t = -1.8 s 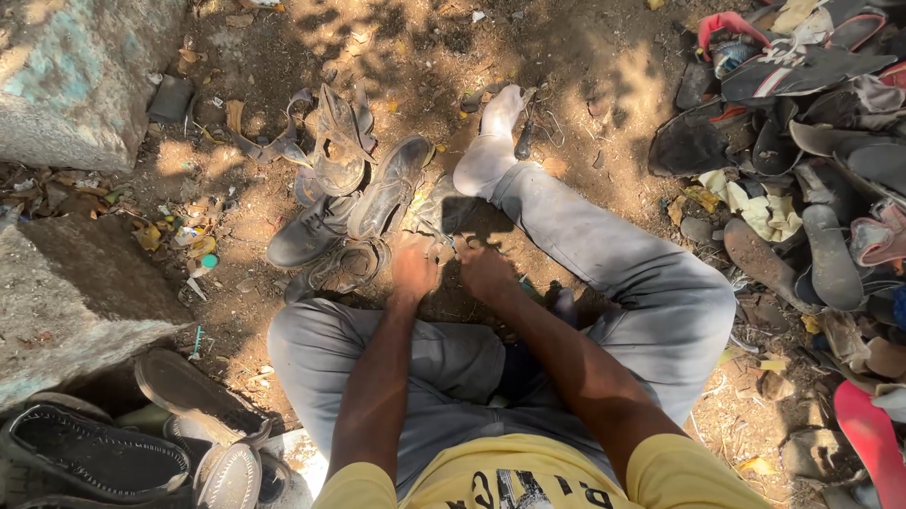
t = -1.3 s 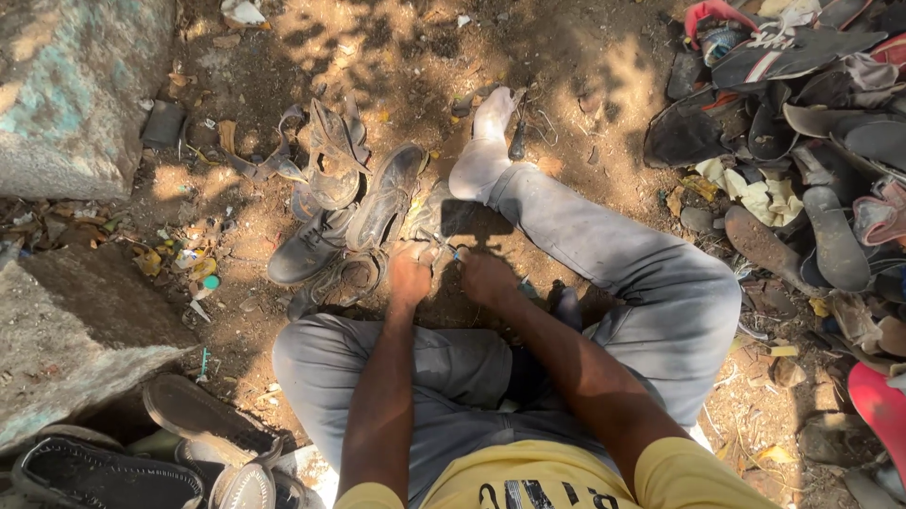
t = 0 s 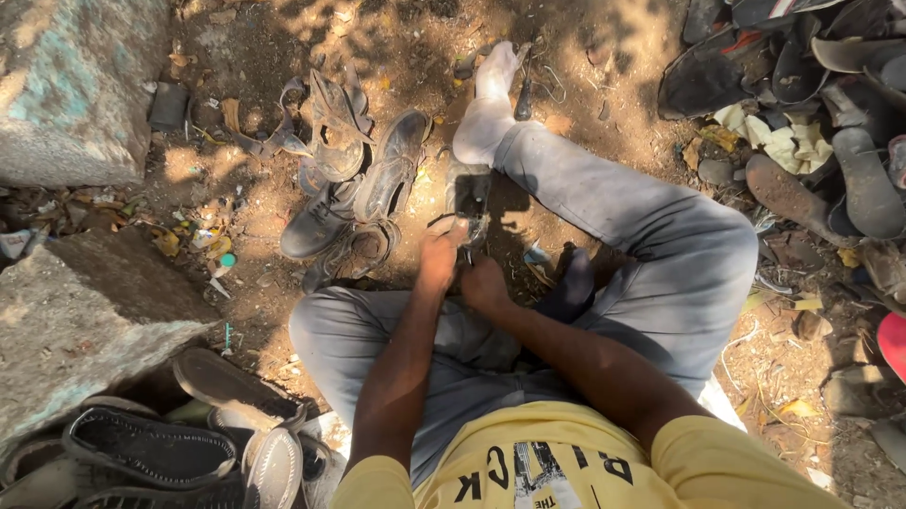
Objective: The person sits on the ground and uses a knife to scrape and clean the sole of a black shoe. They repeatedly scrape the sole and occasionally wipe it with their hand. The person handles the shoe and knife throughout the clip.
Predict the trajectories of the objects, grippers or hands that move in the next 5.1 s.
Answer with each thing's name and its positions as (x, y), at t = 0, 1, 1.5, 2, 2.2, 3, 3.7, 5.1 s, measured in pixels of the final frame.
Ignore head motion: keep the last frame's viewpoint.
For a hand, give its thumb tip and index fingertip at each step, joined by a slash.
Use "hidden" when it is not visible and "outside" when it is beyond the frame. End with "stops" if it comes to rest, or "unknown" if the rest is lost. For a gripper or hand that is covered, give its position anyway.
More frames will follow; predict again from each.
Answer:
knife: (469, 257) (480, 257) (504, 269) (495, 237) (482, 220) (463, 236) (455, 251) (454, 234)
black shoe sole: (469, 209) (479, 200) (443, 232) (417, 227) (415, 227) (408, 225) (405, 221) (430, 231)
left hand: (463, 224)/(467, 233) (466, 225)/(476, 204) (486, 260)/(488, 256) (468, 212)/(459, 218) (452, 212)/(453, 204) (430, 203)/(429, 196) (406, 204)/(409, 212) (440, 218)/(430, 201)
right hand: (461, 262)/(465, 266) (476, 276)/(478, 279) (502, 289)/(504, 285) (499, 254)/(506, 246) (486, 234)/(489, 222) (467, 253)/(469, 244) (457, 264)/(458, 259) (457, 248)/(463, 249)

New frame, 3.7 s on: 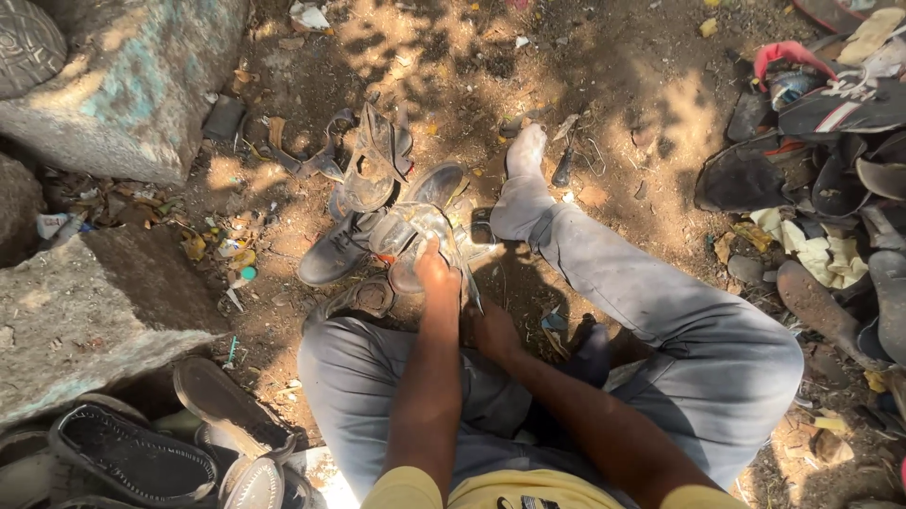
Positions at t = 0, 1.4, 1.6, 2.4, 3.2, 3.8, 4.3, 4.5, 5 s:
knife: (473, 294) (474, 277) (469, 316) (477, 323) (486, 303) (481, 334) (492, 314) (492, 309) (496, 296)
black shoe sole: (428, 254) (454, 271) (450, 274) (457, 270) (470, 261) (476, 267) (485, 257) stops
left hand: (432, 239)/(434, 246) (466, 260)/(458, 242) (461, 259)/(452, 240) (474, 279)/(442, 268) (475, 257)/(454, 258) (460, 247)/(452, 263) (456, 257)/(459, 284) (448, 254)/(465, 265) (435, 263)/(422, 262)
right hand: (473, 307)/(474, 302) (475, 292)/(481, 293) (471, 329)/(475, 325) (477, 333)/(483, 327) (485, 316)/(492, 317) (478, 355)/(487, 344) (481, 340)/(484, 343) (480, 318)/(486, 323) (490, 317)/(502, 304)

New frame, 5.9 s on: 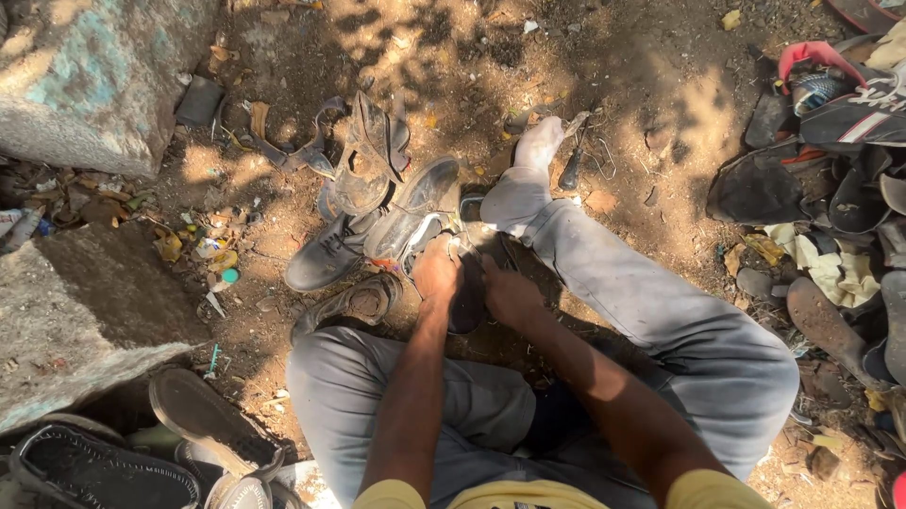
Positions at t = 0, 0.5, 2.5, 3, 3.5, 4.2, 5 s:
knife: (478, 260) hidden hidden hidden (523, 272) (520, 272) (538, 264)
black shoe sole: (488, 269) (495, 279) (513, 260) (503, 240) outside outside outside
dark shoe upper: (453, 276) (451, 285) outside outside hidden hidden hidden
dusty brown leather shoe: (362, 160) (362, 160) (362, 160) (362, 160) (362, 160) (361, 151) (438, 290)
left hand: (454, 241)/(450, 239) (448, 250)/(441, 249) (805, 230)/(796, 199) (488, 257)/(479, 268) outside (367, 197)/(372, 208) (464, 293)/(455, 285)
right hand: (487, 281)/(487, 268) (502, 325)/(500, 293) (534, 322)/(537, 323) (538, 304)/(543, 298) (527, 305)/(537, 299) (525, 299)/(531, 280) (539, 292)/(548, 302)

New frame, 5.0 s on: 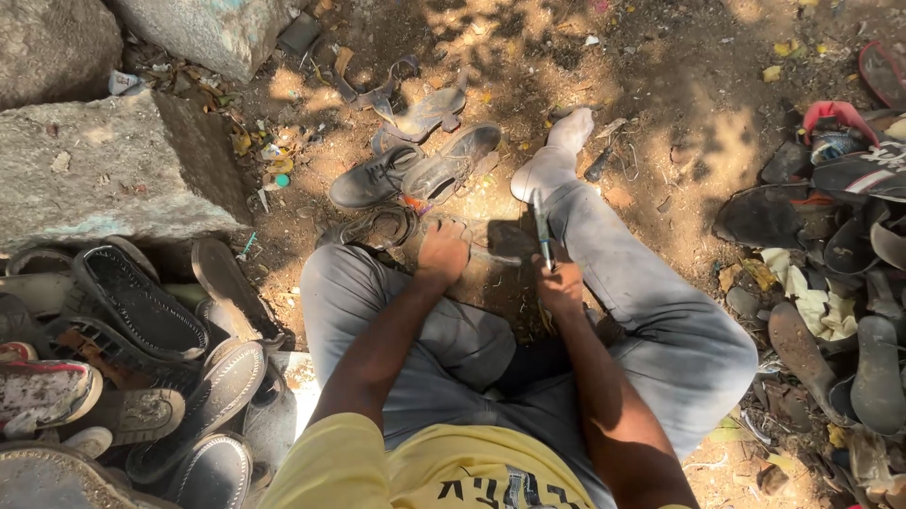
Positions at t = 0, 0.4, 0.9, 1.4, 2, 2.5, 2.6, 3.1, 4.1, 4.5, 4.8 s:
knife: (542, 233) (523, 237) (523, 247) (528, 273) (537, 194) (532, 250) (517, 243) (503, 251) (475, 259) (456, 268) (461, 264)
dusty brown leather shoe: (446, 247) (471, 228) (474, 205) (486, 271) (468, 218) (470, 225) (467, 224) (464, 223) (459, 219) (446, 223) (458, 221)
left hand: (469, 247)/(463, 239) (469, 235)/(465, 227) (481, 232)/(484, 229) (517, 286)/(511, 287) (489, 219)/(485, 212) (485, 224)/(483, 220) (480, 226)/(480, 223) (476, 229)/(480, 223) (477, 215)/(474, 207) (473, 214)/(473, 209) (453, 246)/(450, 236)
right hand: (537, 259)/(544, 271) (522, 266)/(526, 273) (522, 273)/(528, 257) (526, 257)/(533, 250) (524, 237)/(528, 222) (538, 275)/(547, 270) (520, 261)/(528, 257) (501, 263)/(507, 234) (470, 272)/(471, 266) (454, 285)/(455, 277) (458, 281)/(458, 278)

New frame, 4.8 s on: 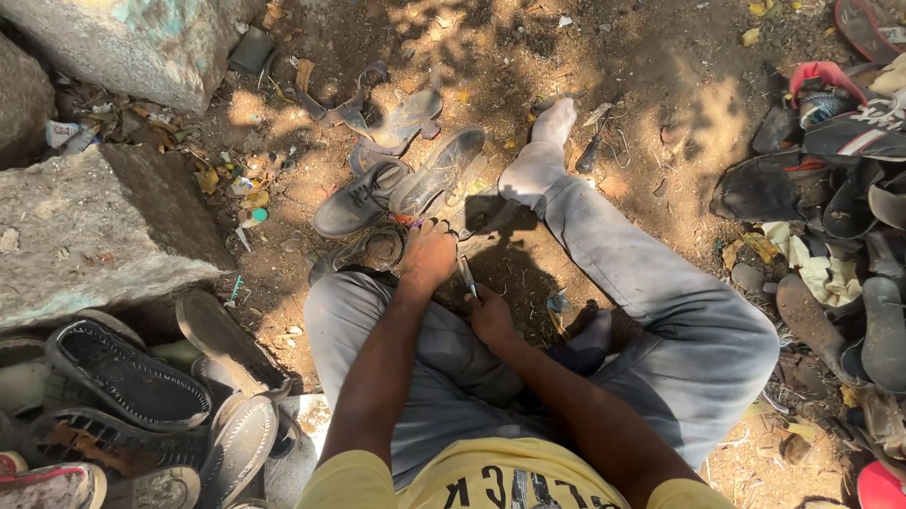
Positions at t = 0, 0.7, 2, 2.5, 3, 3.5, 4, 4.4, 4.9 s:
knife: (469, 277) (505, 290) (533, 282) (518, 301) (513, 289) (512, 283) (512, 284) (514, 298) (510, 246)
dusty brown leather shoe: (460, 233) (502, 230) (513, 240) (504, 235) (515, 238) (517, 242) (538, 234) (536, 231) (452, 231)
left hand: (459, 261)/(454, 250) (508, 255)/(506, 255) (511, 255)/(516, 255) (510, 257)/(506, 260) (501, 242)/(510, 238) (507, 237)/(517, 235) (532, 247)/(542, 238) (519, 253)/(527, 256) (493, 233)/(488, 226)
right hand: (468, 296)/(467, 291) (502, 306)/(505, 299) (532, 304)/(536, 292) (516, 310)/(519, 314) (504, 310)/(500, 315) (504, 293)/(497, 304) (506, 284)/(498, 290) (509, 314)/(504, 319) (515, 270)/(518, 264)

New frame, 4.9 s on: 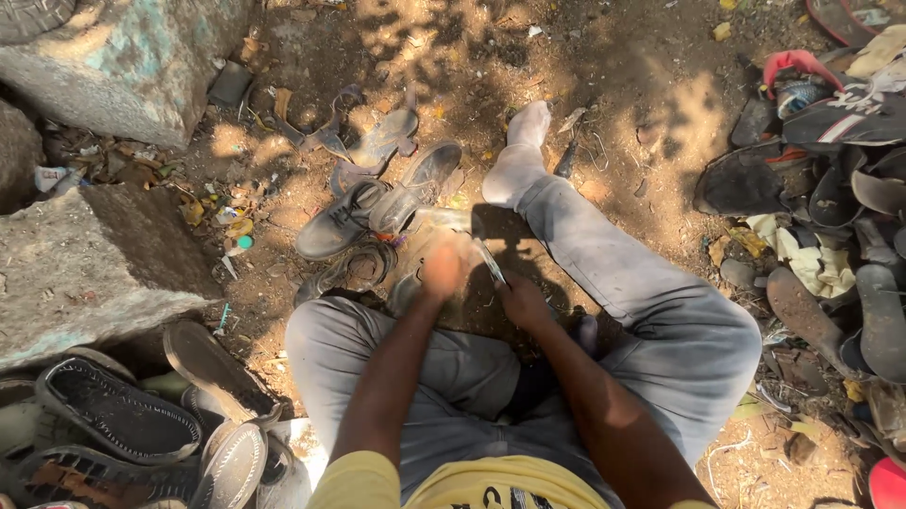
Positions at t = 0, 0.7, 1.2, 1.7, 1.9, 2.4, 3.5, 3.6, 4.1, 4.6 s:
knife: (491, 264) (468, 267) (467, 280) (460, 287) (464, 308) (467, 302) (474, 295) (472, 302) (472, 277) (463, 293)
dusty brown leather shoe: (432, 254) (424, 251) (433, 263) (436, 257) (434, 255) (427, 249) (436, 236) stops
left hand: (472, 253)/(467, 246) (453, 240)/(448, 238) (449, 240)/(450, 235) (442, 233)/(442, 231) (442, 232)/(442, 227) (437, 279)/(426, 275) (446, 259)/(442, 249) stops
right hand: (498, 288)/(501, 281) (473, 289)/(478, 274) (467, 295)/(475, 282) (461, 307)/(468, 291) (466, 333)/(475, 312) (474, 321)/(480, 306) (480, 311)/(482, 304) (482, 321)/(485, 310) (474, 290)/(477, 276) (465, 307)/(469, 298)

